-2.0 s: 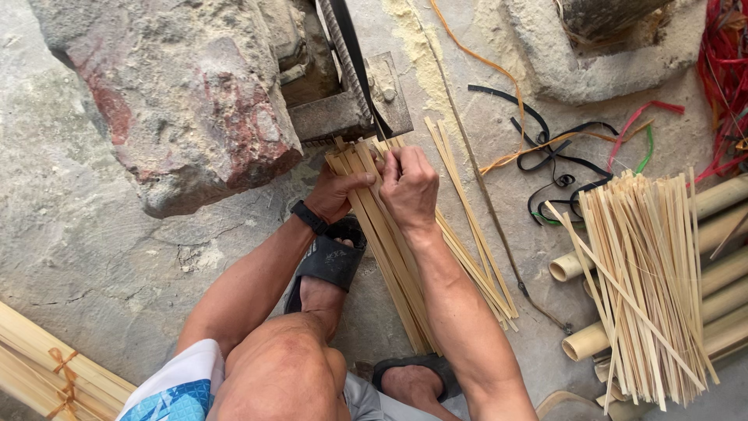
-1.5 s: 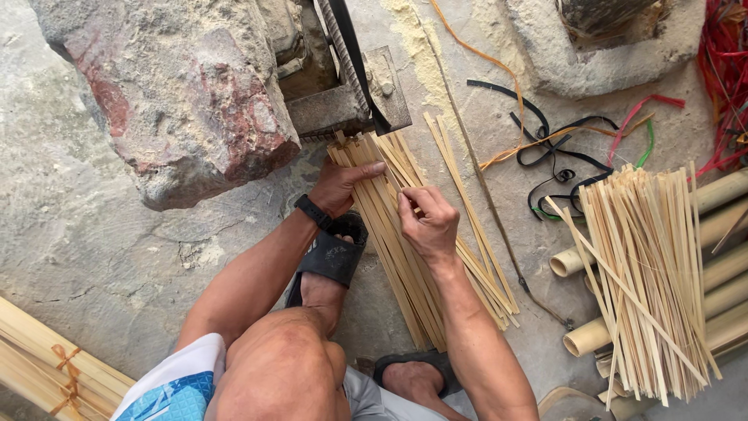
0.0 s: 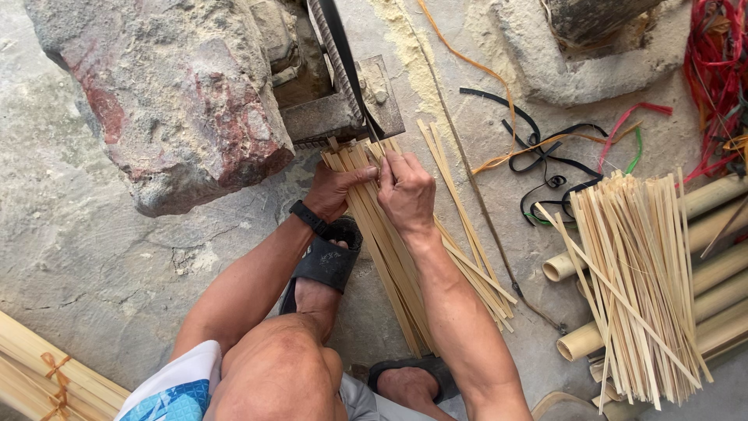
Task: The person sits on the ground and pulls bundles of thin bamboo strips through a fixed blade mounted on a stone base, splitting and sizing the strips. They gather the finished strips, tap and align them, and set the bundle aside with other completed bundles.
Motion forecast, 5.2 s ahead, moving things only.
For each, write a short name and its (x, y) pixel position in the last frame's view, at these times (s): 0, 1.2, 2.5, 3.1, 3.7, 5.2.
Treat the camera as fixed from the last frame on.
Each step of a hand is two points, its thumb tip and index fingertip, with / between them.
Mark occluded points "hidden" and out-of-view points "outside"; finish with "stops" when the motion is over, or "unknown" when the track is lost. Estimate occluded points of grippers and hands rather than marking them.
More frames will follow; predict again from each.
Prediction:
right hand: (385, 161)/(385, 156) (397, 182)/(401, 177) (391, 170)/(391, 165) (394, 185)/(394, 180) (389, 212)/(391, 201) (399, 180)/(402, 179)

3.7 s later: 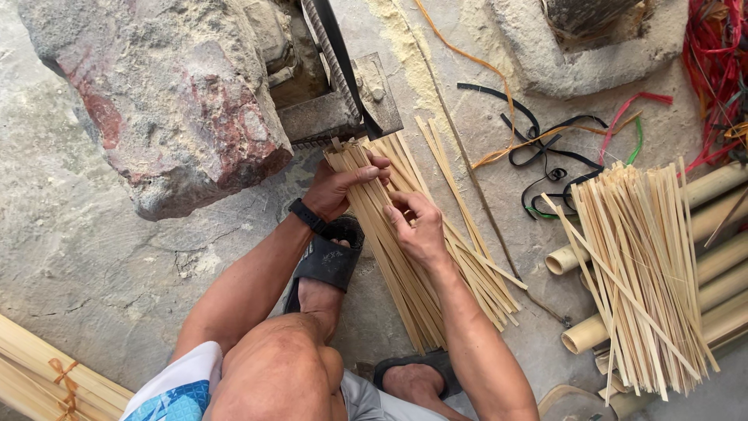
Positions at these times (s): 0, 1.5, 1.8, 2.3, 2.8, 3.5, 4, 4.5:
right hand: (390, 210)/(391, 199) (399, 178)/(401, 177) (400, 182)/(400, 176) (407, 193)/(409, 182) (380, 153)/(380, 147) (380, 157)/(381, 152) (395, 177)/(395, 168) (400, 200)/(404, 189)

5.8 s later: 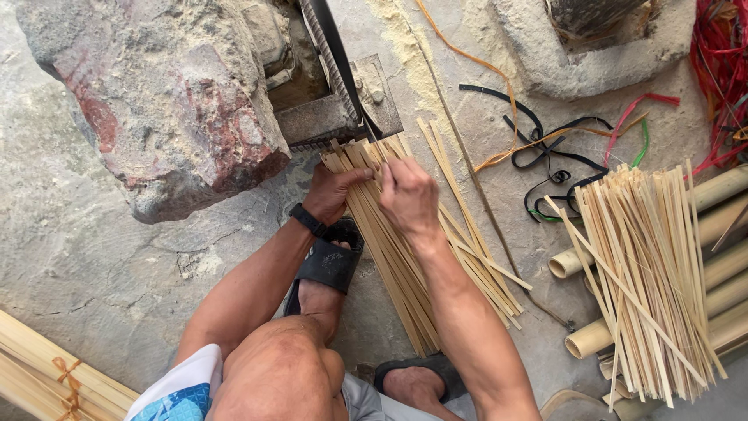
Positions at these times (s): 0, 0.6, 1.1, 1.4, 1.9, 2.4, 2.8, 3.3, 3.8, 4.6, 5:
right hand: (385, 165)/(385, 165) (380, 154)/(380, 149) (398, 198)/(397, 196) (392, 177)/(393, 177) (402, 198)/(407, 190) (380, 151)/(379, 151) (406, 204)/(405, 199) (402, 201)/(407, 189) (380, 158)/(381, 158) (380, 155)/(381, 150) (394, 200)/(396, 193)

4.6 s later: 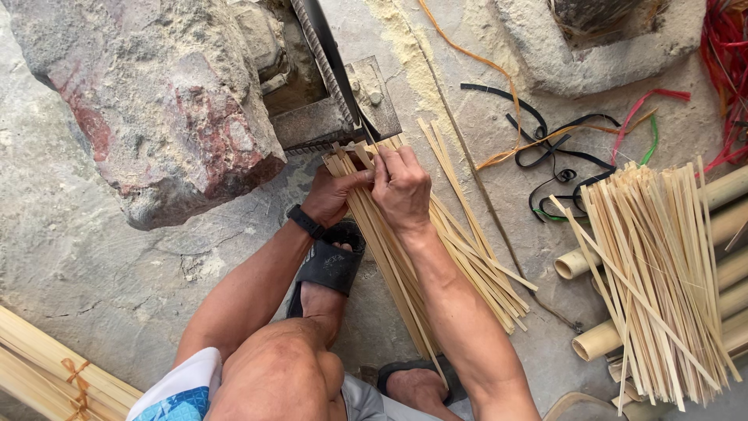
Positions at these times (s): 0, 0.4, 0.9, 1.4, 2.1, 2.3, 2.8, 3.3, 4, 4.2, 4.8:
right hand: (378, 157)/(379, 151) (393, 202)/(394, 195) (380, 162)/(381, 158) (404, 203)/(408, 190) (400, 199)/(405, 186) (398, 199)/(397, 193) (400, 190)/(403, 179) (398, 192)/(394, 189) (396, 209)/(392, 203) (408, 205)/(407, 200) (385, 162)/(385, 160)

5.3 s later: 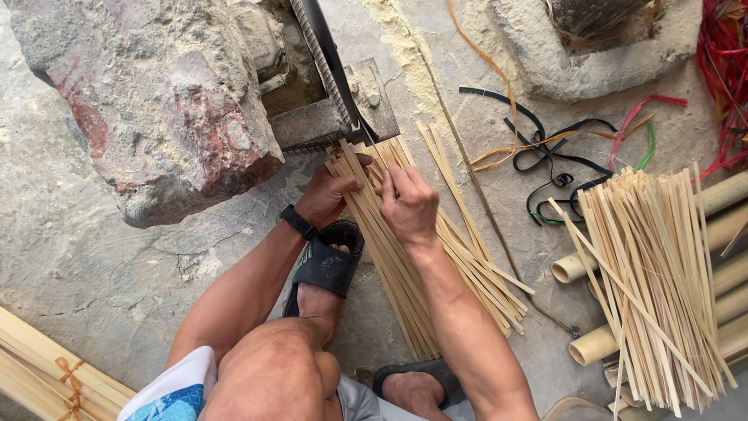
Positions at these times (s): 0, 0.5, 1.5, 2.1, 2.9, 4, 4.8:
right hand: (386, 174)/(386, 168) (394, 211)/(395, 200) (383, 164)/(383, 168) (378, 166)/(379, 158) (374, 155)/(375, 156) (397, 209)/(402, 191) (379, 168)/(379, 158)

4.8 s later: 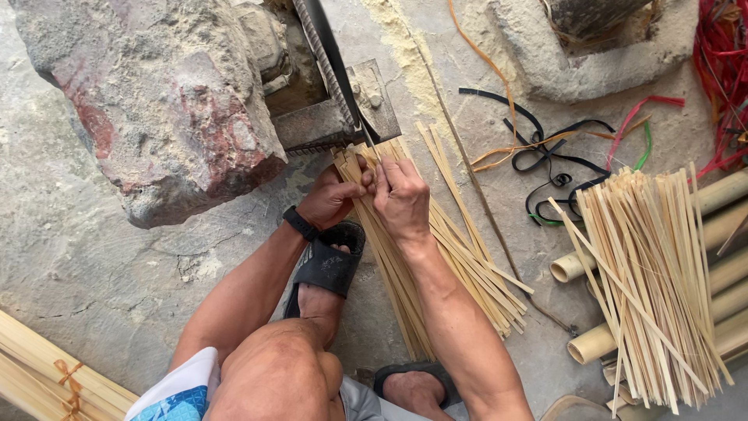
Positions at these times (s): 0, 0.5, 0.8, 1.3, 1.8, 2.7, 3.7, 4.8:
left hand: (364, 189)/(367, 163) (368, 179)/(369, 166) (370, 172)/(370, 164) (376, 172)/(378, 164) (371, 172)/(372, 164) (376, 179)/(374, 163) (374, 169)/(375, 164) (370, 177)/(374, 163)
right hand: (381, 169)/(381, 159) (402, 212)/(402, 205) (383, 168)/(383, 166) (403, 203)/(398, 201) (400, 192)/(402, 188) (393, 217)/(393, 212) (403, 196)/(407, 185) (377, 165)/(378, 159)

